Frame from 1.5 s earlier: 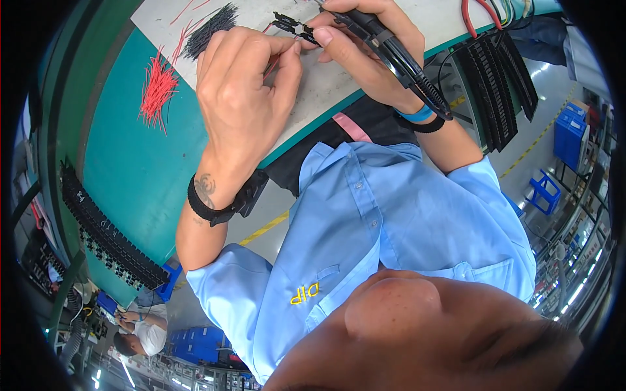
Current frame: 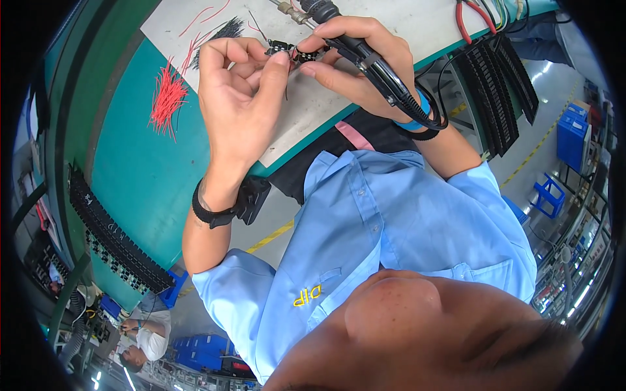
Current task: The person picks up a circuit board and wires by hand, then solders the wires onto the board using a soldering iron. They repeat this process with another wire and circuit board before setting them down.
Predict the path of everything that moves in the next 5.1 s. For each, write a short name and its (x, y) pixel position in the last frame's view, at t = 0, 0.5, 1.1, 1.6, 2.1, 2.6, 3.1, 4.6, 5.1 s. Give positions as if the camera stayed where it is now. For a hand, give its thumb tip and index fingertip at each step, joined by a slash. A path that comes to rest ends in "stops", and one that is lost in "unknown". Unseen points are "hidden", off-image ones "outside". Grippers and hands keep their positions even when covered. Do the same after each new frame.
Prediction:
small black circuit board strip: (292, 53) (286, 58) (284, 63) (282, 61) (282, 62) (282, 61) (282, 63) (275, 56) (277, 56)
black soldering iron with solder feeder: (364, 59) (369, 50) (388, 93) (386, 90) (385, 90) (385, 90) (407, 68) (368, 97) (380, 87)
thin red and black wire pair: (289, 70) (280, 80) (275, 86) (273, 85) stops
left hand: (284, 62)/(247, 55) (277, 56)/(241, 50) (270, 60)/(250, 46) (270, 59)/(251, 44) (270, 60)/(252, 43) (271, 59)/(252, 42) (270, 60)/(251, 42) (264, 53)/(245, 41) (264, 54)/(245, 41)
right hand: (309, 67)/(317, 30) (332, 58)/(335, 30) (386, 119)/(380, 94) (386, 116)/(378, 94) (385, 115)/(376, 93) (387, 115)/(376, 93) (404, 92)/(400, 60) (367, 113)/(356, 95) (378, 98)/(373, 76)

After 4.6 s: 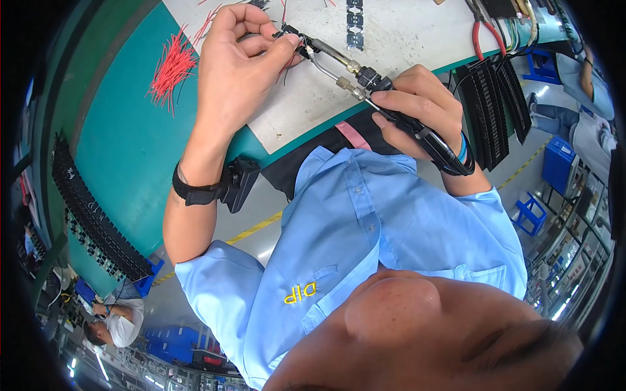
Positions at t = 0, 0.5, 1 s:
black soldering iron with solder feeder: (386, 98) (400, 89) (476, 52)
right hand: (381, 113)/(377, 93) (394, 100)/(396, 78) (443, 34)/(457, 10)

